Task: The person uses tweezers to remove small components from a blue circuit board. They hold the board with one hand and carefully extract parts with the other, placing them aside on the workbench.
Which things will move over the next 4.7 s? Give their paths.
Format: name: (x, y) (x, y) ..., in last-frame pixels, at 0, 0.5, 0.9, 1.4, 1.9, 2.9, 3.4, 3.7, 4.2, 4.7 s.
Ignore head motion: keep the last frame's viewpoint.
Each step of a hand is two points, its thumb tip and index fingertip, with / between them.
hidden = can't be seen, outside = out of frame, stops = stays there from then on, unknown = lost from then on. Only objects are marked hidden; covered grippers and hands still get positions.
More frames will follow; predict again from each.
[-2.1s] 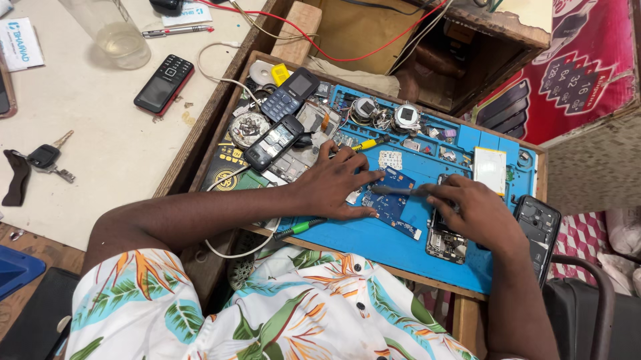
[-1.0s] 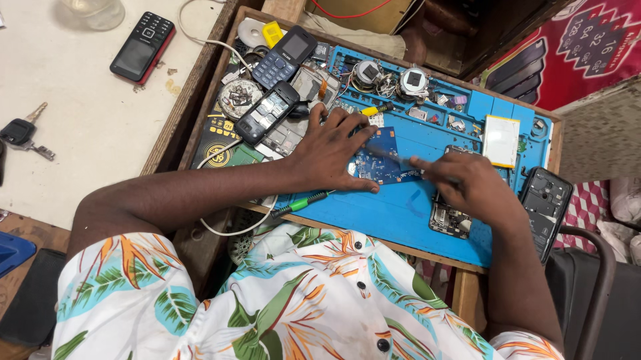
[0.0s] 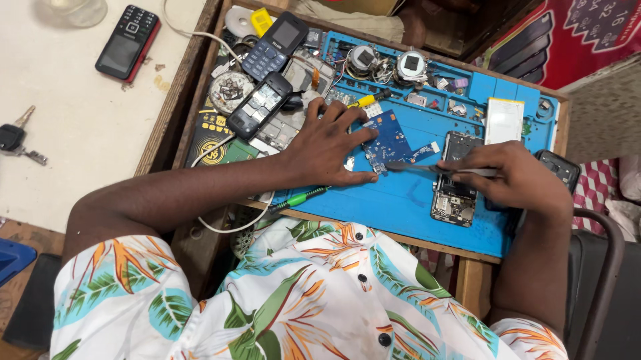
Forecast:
slim grey brush-like hand tool: (429, 169) (459, 152) (425, 149) (407, 144) (403, 138) (405, 142) (413, 156) (403, 158) (405, 166) (400, 165)
left hand: (371, 181)/(370, 133) (371, 181)/(363, 144) (372, 179)/(365, 143) (372, 176)/(361, 150) (371, 175)/(362, 147) (370, 175)/(361, 147) (369, 172)/(372, 138) (368, 169)/(380, 129) (368, 169)/(370, 143) (368, 170)/(371, 141)
right hand: (456, 182)/(448, 168) (486, 165)/(472, 146) (464, 162)/(443, 145) (439, 163)/(419, 146) (438, 158)/(415, 136) (440, 163)/(418, 141) (433, 170)/(418, 150) (428, 177)/(411, 156) (426, 188)/(412, 165) (429, 183)/(409, 162)

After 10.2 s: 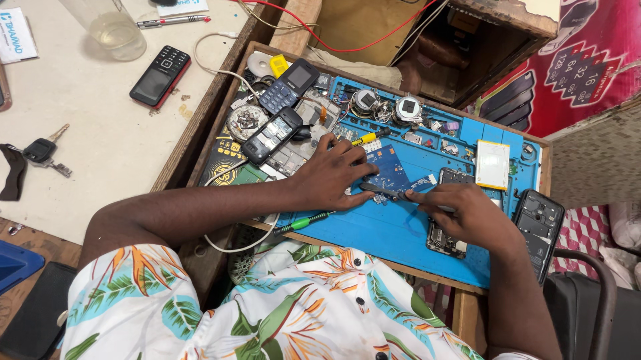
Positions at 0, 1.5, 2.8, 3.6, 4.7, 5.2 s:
slim grey brush-like hand tool: (400, 195) (399, 191) (405, 189) (410, 187) (406, 190) (404, 190)

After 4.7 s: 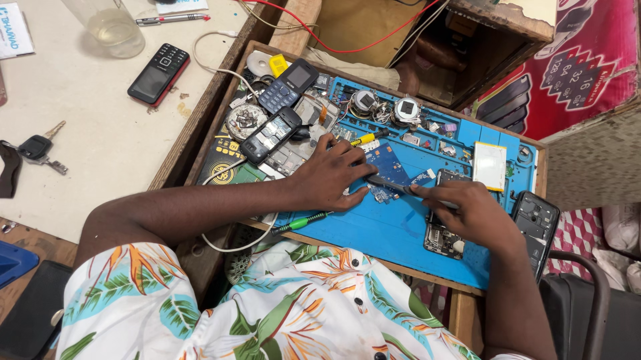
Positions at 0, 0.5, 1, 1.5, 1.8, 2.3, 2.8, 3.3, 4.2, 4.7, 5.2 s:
slim grey brush-like hand tool: (406, 190) (404, 191) (403, 192) (404, 192) (407, 191) (407, 187) (402, 186) (409, 193) (400, 203) (400, 193) (393, 199)
left hand: (364, 194)/(371, 169) (365, 193)/(372, 170) (365, 193)/(372, 170) (362, 187)/(372, 171) (364, 187)/(373, 172) (357, 183)/(371, 164) (357, 177)/(371, 161) (361, 184)/(371, 164) stops
right hand: (437, 211)/(415, 190) (430, 209)/(411, 189) (431, 211)/(411, 192) (433, 212)/(412, 192) (432, 210)/(414, 190) (434, 205)/(415, 184) (423, 205)/(410, 186) (432, 211)/(420, 192) (423, 232)/(407, 202) (419, 216)/(411, 195) (407, 227)/(399, 204)

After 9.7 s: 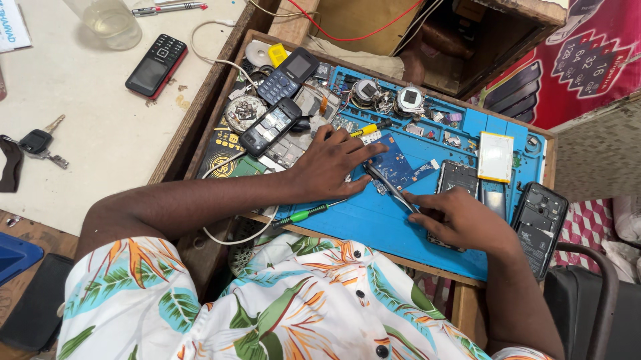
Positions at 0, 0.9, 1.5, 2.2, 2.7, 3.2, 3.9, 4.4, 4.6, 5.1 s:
left hand: (366, 182)/(383, 145) (367, 182)/(383, 143) (367, 184)/(384, 145) (365, 184)/(382, 145) (366, 184)/(383, 146) (365, 183)/(382, 145) (362, 170)/(380, 147) (362, 169)/(367, 163) stops
right hand: (411, 222)/(405, 201) (413, 221)/(407, 202) (414, 222)/(404, 201) (414, 222)/(407, 202) (414, 222)/(405, 202) (414, 220)/(406, 200) (422, 215)/(410, 195) (421, 215)/(409, 192) (420, 215)/(408, 193) (428, 218)/(413, 199)

